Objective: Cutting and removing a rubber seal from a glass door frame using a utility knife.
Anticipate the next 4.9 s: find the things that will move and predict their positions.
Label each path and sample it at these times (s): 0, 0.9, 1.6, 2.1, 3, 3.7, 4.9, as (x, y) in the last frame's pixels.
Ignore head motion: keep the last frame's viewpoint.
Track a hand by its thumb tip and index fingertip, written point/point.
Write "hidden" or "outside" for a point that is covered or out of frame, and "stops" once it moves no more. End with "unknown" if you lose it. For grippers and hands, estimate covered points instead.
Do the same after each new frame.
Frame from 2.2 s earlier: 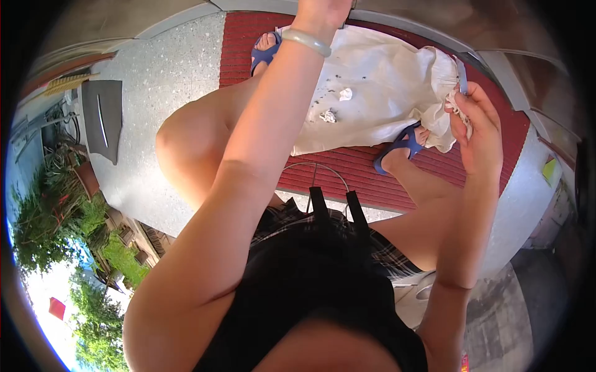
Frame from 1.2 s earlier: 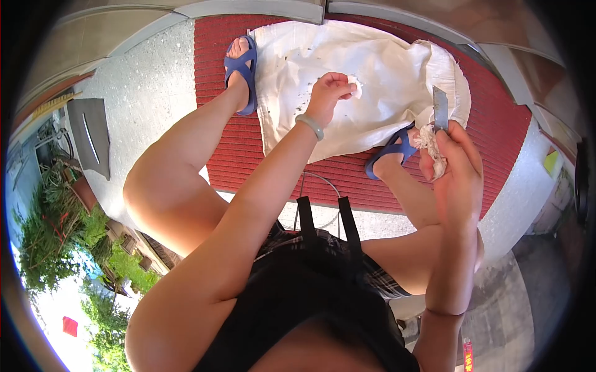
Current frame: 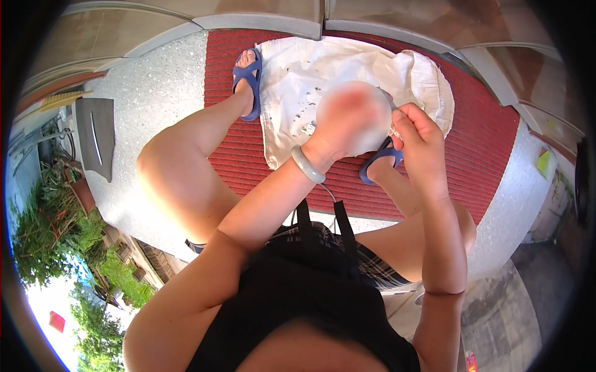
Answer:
utility knife blade with tissue-wrapped grip: (393, 126) (421, 91) (385, 104) (430, 96) (430, 104) (412, 95) (438, 82)
crumpled white tissue wad: hidden (338, 94) (358, 99) (314, 92) (361, 107) (332, 128) hidden
left hand: (379, 108)/(383, 98) (339, 95)/(347, 84) (361, 98)/(366, 85) (321, 88)/(325, 85) (362, 105)/(368, 102) (332, 129)/(330, 126) unknown
right hand: (395, 116)/(392, 127) (430, 97)/(422, 102) (396, 111)/(395, 117) (441, 108)/(435, 112) (439, 100)/(437, 103) (427, 106)/(431, 90) (447, 89)/(450, 82)

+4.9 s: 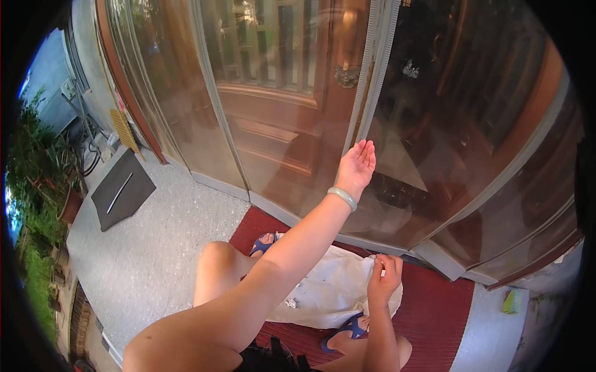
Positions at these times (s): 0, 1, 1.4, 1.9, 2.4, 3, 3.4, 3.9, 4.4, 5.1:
utility knife blade with tissue-wrapped grip: (374, 259) (375, 264) (374, 264) (382, 250) (392, 68) (384, 46) (380, 75) (364, 113) (372, 85) (373, 102)
clear plastic door curtain panel with gray edge strip: (284, 112) (292, 111) (288, 108) (294, 112) (289, 116) (281, 115) (280, 119) (281, 120) (277, 123) (276, 127)
left hand: (356, 142)/(363, 140) (339, 125)/(365, 124) (339, 123)/(360, 119) (332, 150)/(343, 143) (322, 146)/(337, 130) (333, 140)/(344, 122) (334, 141)/(350, 122) (336, 143)/(354, 125) (330, 143)/(340, 124) (328, 143)/(340, 124)
right hand: (379, 262)/(380, 257) (380, 268)/(380, 265) (379, 269)/(379, 266) (382, 255)/(381, 252) (401, 79)/(398, 72) (394, 54)/(389, 46) (390, 85)/(384, 80) (378, 122)/(368, 110) (387, 95)/(375, 84) (383, 109)/(373, 98)

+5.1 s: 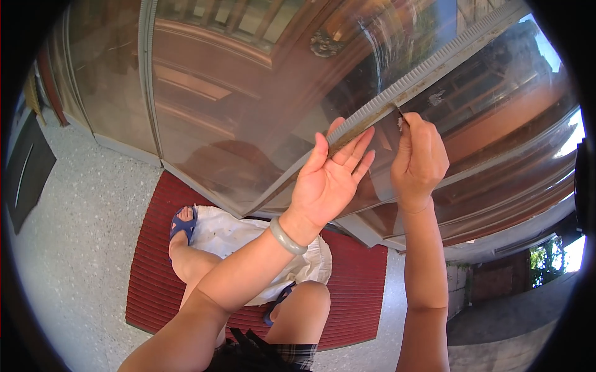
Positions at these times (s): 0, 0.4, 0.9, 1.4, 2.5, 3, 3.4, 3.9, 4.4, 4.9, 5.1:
utility knife blade with tissue-wrapped grip: (400, 114) (434, 122) (436, 99) (432, 109) (393, 127) (383, 138) (390, 138) (383, 116) (374, 119) (345, 145) (355, 149)
clear plastic door curtain panel with gray edge strip: (251, 102) (252, 103) (255, 98) (251, 102) (253, 109) (249, 112) (247, 118) (246, 117) (243, 123) stops
left hand: (316, 135)/(340, 116) (319, 137)/(338, 118) (318, 138)/(340, 119) (320, 138)/(341, 119) (319, 136)/(341, 118) (318, 137)/(341, 118) (307, 144)/(327, 117) stops
right hand: (406, 125)/(408, 114) (437, 134)/(437, 124) (443, 123)/(443, 101) (440, 127)/(439, 112) (404, 148)/(402, 132) (398, 155)/(392, 139) (394, 150)/(390, 135) (392, 133)/(390, 127) (381, 137)/(381, 129) (356, 155)/(355, 151) (363, 156)/(363, 147)

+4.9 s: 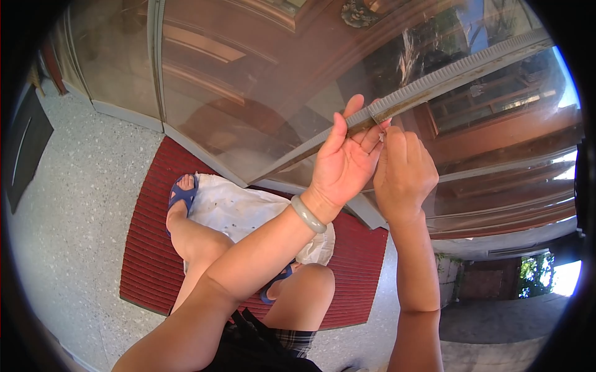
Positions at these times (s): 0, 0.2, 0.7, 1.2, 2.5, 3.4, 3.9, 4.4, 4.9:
utility knife blade with tissue-wrapped grip: (378, 126) (391, 132) (374, 131) (438, 104) (400, 117) (383, 130) (437, 99) (412, 137) (393, 130)
clear plastic door curtain panel with gray edge strip: (261, 88) (262, 88) (262, 90) (264, 85) (257, 92) (256, 91) (262, 80) (264, 77) (262, 81)
left hand: (333, 115)/(354, 95) (334, 114)/(356, 94) (334, 114)/(358, 96) (335, 115)/(360, 94) (335, 116)/(360, 94) (337, 115)/(364, 95) (336, 118)/(362, 96) (320, 129)/(348, 97) (328, 127)/(334, 104)
right hand: (388, 139)/(389, 135) (398, 142)/(401, 132) (386, 141)/(388, 133) (445, 120)/(446, 109) (408, 140)/(409, 130) (393, 144)/(392, 137) (442, 115)/(444, 111) (415, 148)/(416, 143) (399, 142)/(402, 136)

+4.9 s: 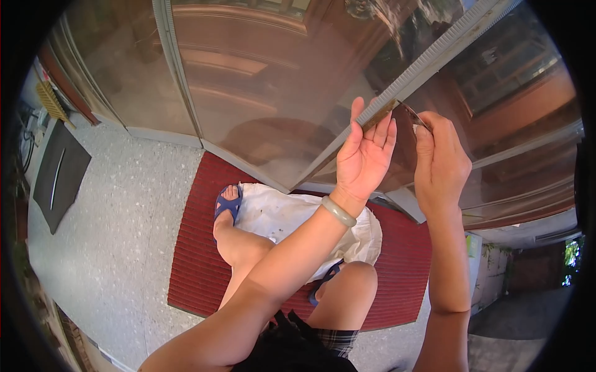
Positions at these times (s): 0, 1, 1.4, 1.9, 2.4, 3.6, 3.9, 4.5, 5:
utility knife blade with tissue-wrapped grip: (413, 115) (374, 135) (406, 110) (407, 110) (378, 137) (413, 125) (417, 112) (393, 137) (415, 113)
clear plastic door curtain panel with gray edge strip: (279, 88) (276, 96) (272, 99) (273, 101) (273, 102) (262, 111) (267, 110) stops
left hand: (351, 123)/(354, 99) (349, 122)/(361, 102) (347, 121)/(359, 101) (346, 119)/(359, 100) (348, 120)/(361, 101) stops
right hand: (421, 127)/(424, 120) (386, 149)/(386, 143) (412, 121)/(412, 117) (414, 123)/(415, 115) (394, 146)/(391, 137) (418, 137)/(416, 132) (421, 125)/(421, 121) (402, 146)/(401, 139) (421, 124)/(420, 121)

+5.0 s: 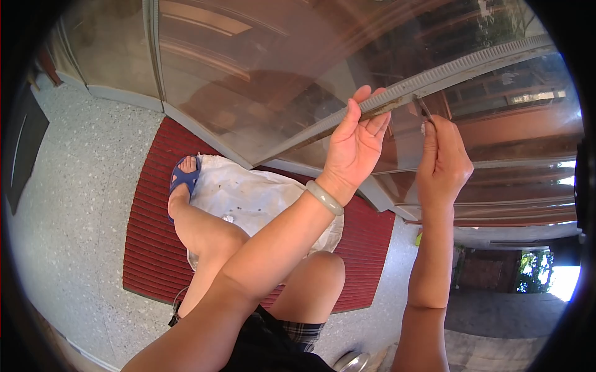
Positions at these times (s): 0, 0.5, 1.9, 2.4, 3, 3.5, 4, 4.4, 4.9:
utility knife blade with tissue-wrapped grip: (426, 112) (426, 116) (411, 143) (379, 175) (323, 224) (317, 225) (320, 216) (329, 213) (330, 203)
crumpled white tissue wad: hidden hidden hidden hidden hidden (224, 220) (261, 198) (306, 213) (319, 201)
clear plastic door curtain panel with gray edge strip: (261, 70) (269, 70) (266, 74) (262, 166) (262, 153) stops
left hand: (347, 101)/(363, 89) (344, 101)/(360, 87) (344, 105)/(361, 90) (340, 102)/(370, 97) (234, 208)/(231, 208) (225, 225)/(224, 216) (255, 194)/(253, 195) (300, 206)/(301, 202) (308, 194)/(315, 185)
right hand: (430, 125)/(429, 121) (430, 130)/(428, 127) (412, 151)/(407, 152) (379, 181)/(368, 177) (319, 234)/(317, 232) (320, 236)/(319, 233) (325, 225)/(317, 220) (331, 224)/(324, 216) (332, 214)/(329, 212)

